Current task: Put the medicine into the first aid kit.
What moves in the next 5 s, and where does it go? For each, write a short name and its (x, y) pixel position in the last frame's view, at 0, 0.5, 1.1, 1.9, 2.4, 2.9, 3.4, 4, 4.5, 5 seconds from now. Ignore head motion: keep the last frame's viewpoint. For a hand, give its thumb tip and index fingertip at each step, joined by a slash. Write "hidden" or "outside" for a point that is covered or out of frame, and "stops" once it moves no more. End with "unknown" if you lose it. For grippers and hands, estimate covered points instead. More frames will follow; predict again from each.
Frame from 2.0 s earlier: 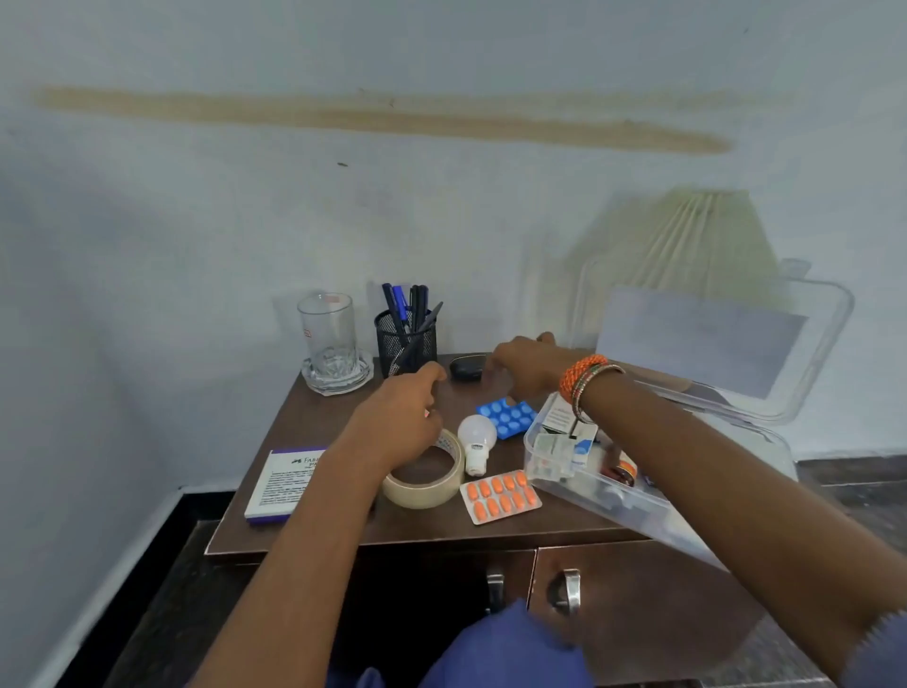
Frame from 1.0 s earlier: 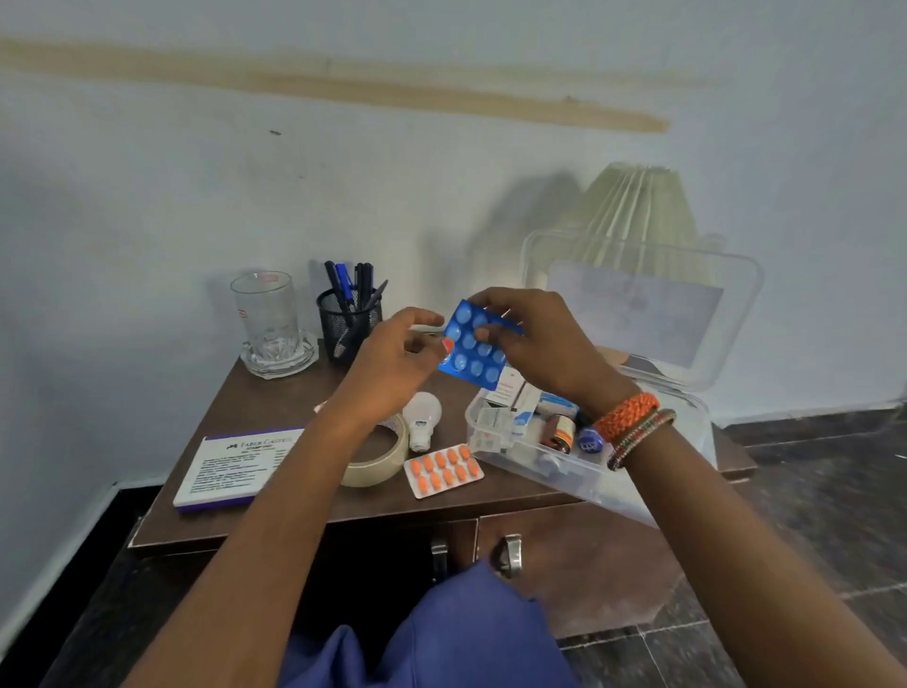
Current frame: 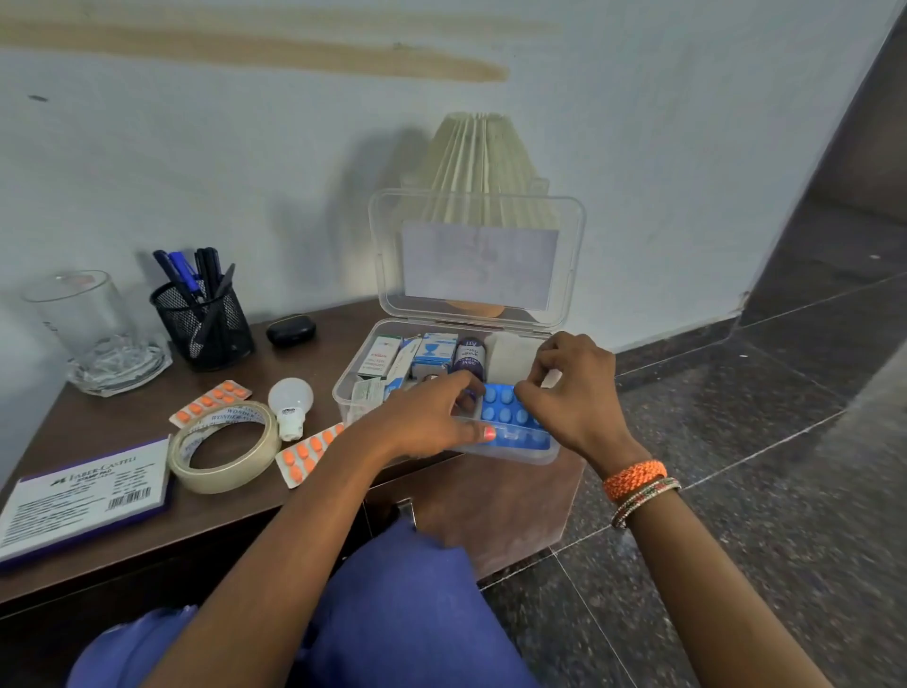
orange pill blister pack: (210, 403) (210, 403) (210, 403) (186, 413) (120, 319) (173, 297) (334, 289) (537, 364) (514, 377) (519, 430)
left hand: (495, 430)/(489, 393) (384, 362)/(400, 349) (153, 411)/(147, 390) (160, 422)/(147, 397) (123, 329)/(117, 330) (207, 320)/(208, 316) (351, 320)/(359, 320) (473, 420)/(469, 411) stops
right hand: (521, 385)/(533, 395) (397, 324)/(405, 328) (205, 388)/(193, 371) (202, 407)/(208, 390) (137, 291)/(135, 276) (193, 274)/(188, 261) (345, 272)/(350, 248) (537, 343)/(544, 321) (520, 355)/(503, 326) (499, 388)/(503, 396)

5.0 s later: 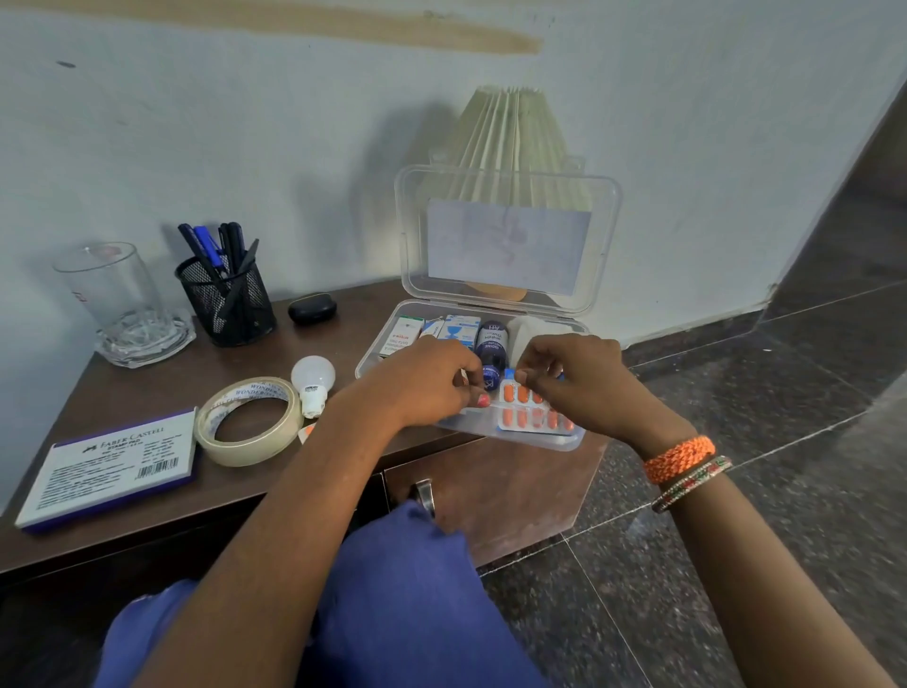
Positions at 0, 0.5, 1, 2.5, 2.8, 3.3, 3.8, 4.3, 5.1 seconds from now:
orange pill blister pack: (308, 431) (308, 431) (308, 431) (390, 338) (525, 351) (531, 372) (543, 372) stops
left hand: (484, 394)/(487, 388) (443, 359)/(469, 367) (268, 344)/(297, 345) (371, 315)/(372, 299) (453, 350)/(458, 341) (483, 355)/(502, 356) (490, 367)/(503, 357) (475, 338)/(487, 328) (429, 304)/(421, 276)
right hand: (517, 367)/(520, 374) (512, 321)/(498, 328) (321, 358)/(309, 366) (413, 341)/(404, 321) (551, 341)/(534, 320) (552, 351)/(552, 348) (573, 337)/(565, 342) (588, 295)/(588, 284) (563, 330)/(563, 308)

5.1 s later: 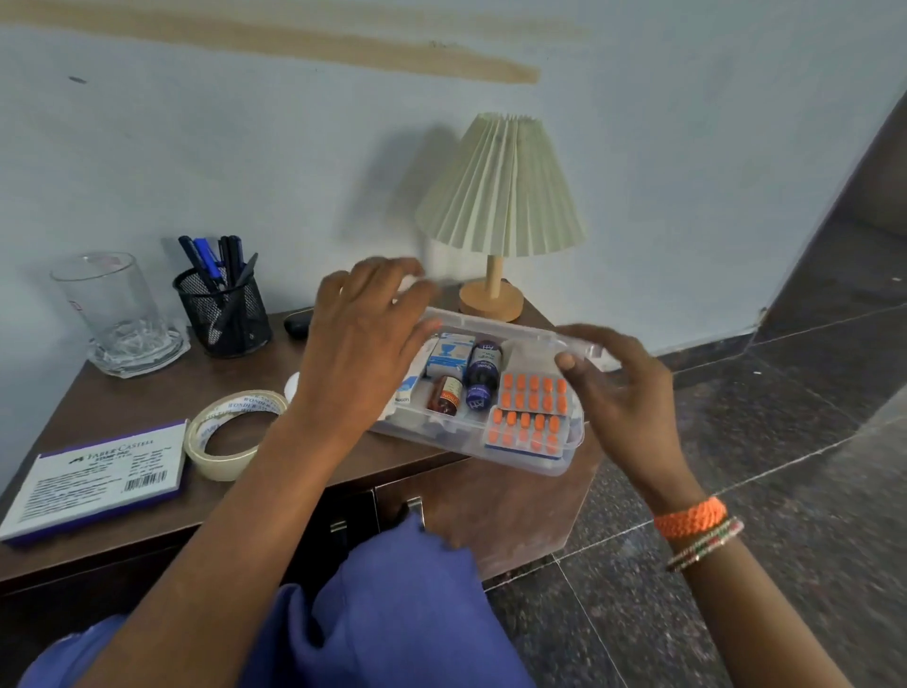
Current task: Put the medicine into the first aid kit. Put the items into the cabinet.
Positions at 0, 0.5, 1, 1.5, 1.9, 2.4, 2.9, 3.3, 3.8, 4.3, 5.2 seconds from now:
clear plastic first aid box: (479, 386) (473, 385) (474, 374) (475, 371) (477, 372) (475, 377) (477, 378) (490, 376) (509, 365) (515, 370) (515, 370)
brown wooden cabinet door: (485, 514) (485, 514) (485, 514) (485, 514) (485, 514) (485, 514) (485, 514) (485, 514) (485, 514) (485, 514) (537, 548)
left hand: (433, 319)/(425, 293) (428, 428)/(442, 392) (433, 397)/(447, 376) (442, 397)/(457, 370) (420, 373)/(431, 369) (326, 352)/(357, 342) (339, 373)/(370, 360) (371, 379)/(388, 365) (423, 388)/(435, 362) (381, 467)/(402, 440) (418, 514)/(423, 491)
right hand: (560, 347)/(561, 326) (542, 439)/(534, 397) (519, 428)/(529, 377) (526, 425)/(535, 378) (513, 417)/(524, 381) (371, 389)/(386, 353) (385, 402)/(384, 346) (413, 419)/(395, 369) (480, 412)/(444, 376) (440, 510)/(427, 509) (456, 498)/(440, 549)

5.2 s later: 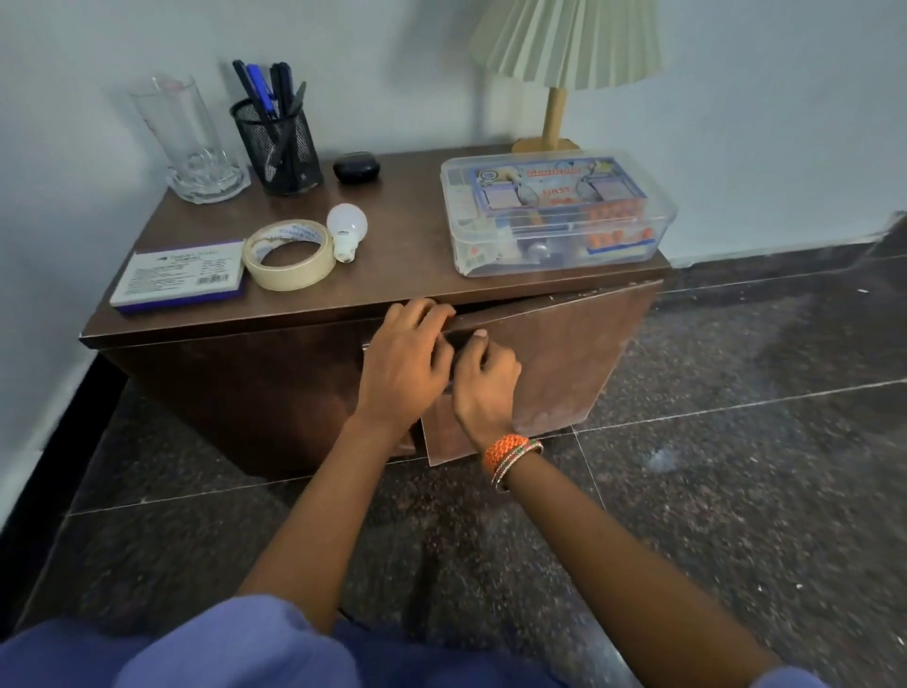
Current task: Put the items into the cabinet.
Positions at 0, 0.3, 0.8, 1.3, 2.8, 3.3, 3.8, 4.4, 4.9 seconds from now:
brown wooden cabinet door: (541, 366) (535, 391) (580, 439) (704, 464) (709, 419) stops
brown wooden cabinet door: (269, 397) (269, 397) (269, 397) (269, 397) (307, 408) (284, 449) (213, 522) (141, 529) (126, 525)
left hand: (442, 334)/(449, 319) (469, 333)/(453, 364) (536, 441)/(551, 453) (681, 410)/(693, 341) (325, 329)/(256, 357) (297, 418)/(209, 408) (151, 531)/(158, 467) (12, 538)/(20, 485) outside
right hand: (480, 331)/(459, 369) (493, 348)/(535, 351) (578, 363)/(649, 320) (693, 364)/(696, 350) (371, 378)/(385, 370) (299, 417)/(273, 398) (150, 467)/(120, 424) (55, 494)/(54, 433) (72, 451)/(1, 409)

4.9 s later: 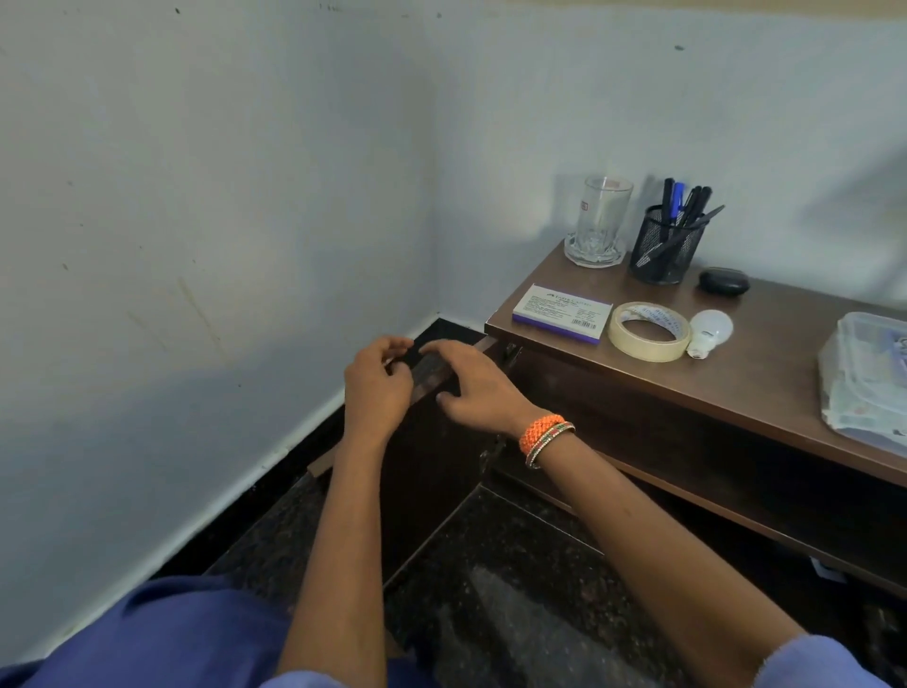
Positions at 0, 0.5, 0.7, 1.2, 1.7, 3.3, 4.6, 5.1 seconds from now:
clear plastic first aid box: (867, 380) (867, 380) (867, 380) (867, 380) outside (828, 569) (857, 510) (854, 507)
brown wooden cabinet door: (414, 461) (434, 397) stops
left hand: (397, 364)/(414, 342) (625, 329)/(649, 302) (781, 364)/(804, 331) outside/(843, 351) outside/(901, 383) (674, 511)/(720, 558) (760, 530)/(752, 488) (756, 519)/(760, 501)
right hand: (438, 398)/(422, 351) (684, 297)/(666, 260) (886, 325)/(862, 293) outside outside outside/(899, 603) (824, 520)/(823, 476) (816, 532)/(820, 479)

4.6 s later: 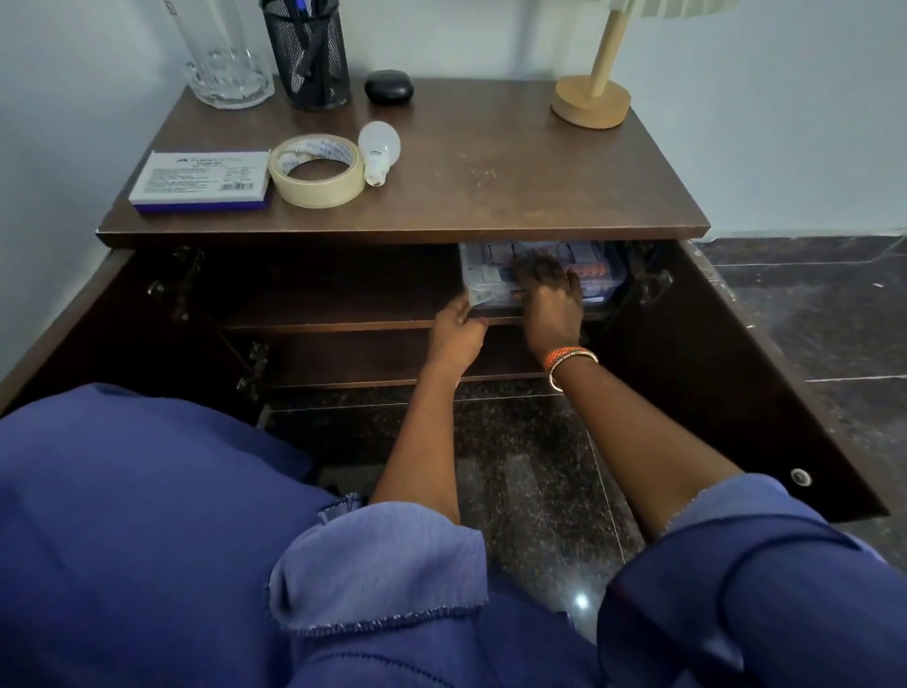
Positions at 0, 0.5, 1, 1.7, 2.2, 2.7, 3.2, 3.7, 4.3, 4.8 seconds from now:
flat white and purple box: (201, 180) (201, 180) (201, 180) (201, 180) (192, 183) (255, 268) (399, 345) (403, 293) (408, 283) (392, 281)
left hand: (485, 326)/(474, 293) (479, 320)/(480, 302) (390, 191)/(406, 192) (137, 204)/(137, 185) (79, 177)/(91, 180) (131, 200)/(158, 204) (321, 348)/(326, 336) (364, 357)/(334, 289) (390, 351)/(350, 310) (351, 285)/(352, 293)
right hand: (529, 293)/(521, 257) (525, 305)/(518, 261) (411, 232)/(400, 199) (191, 216)/(218, 167) (174, 219)/(192, 164) (242, 316)/(243, 225) (397, 379)/(393, 315) (399, 320)/(397, 267) (404, 315)/(401, 257) (374, 315)/(373, 265)

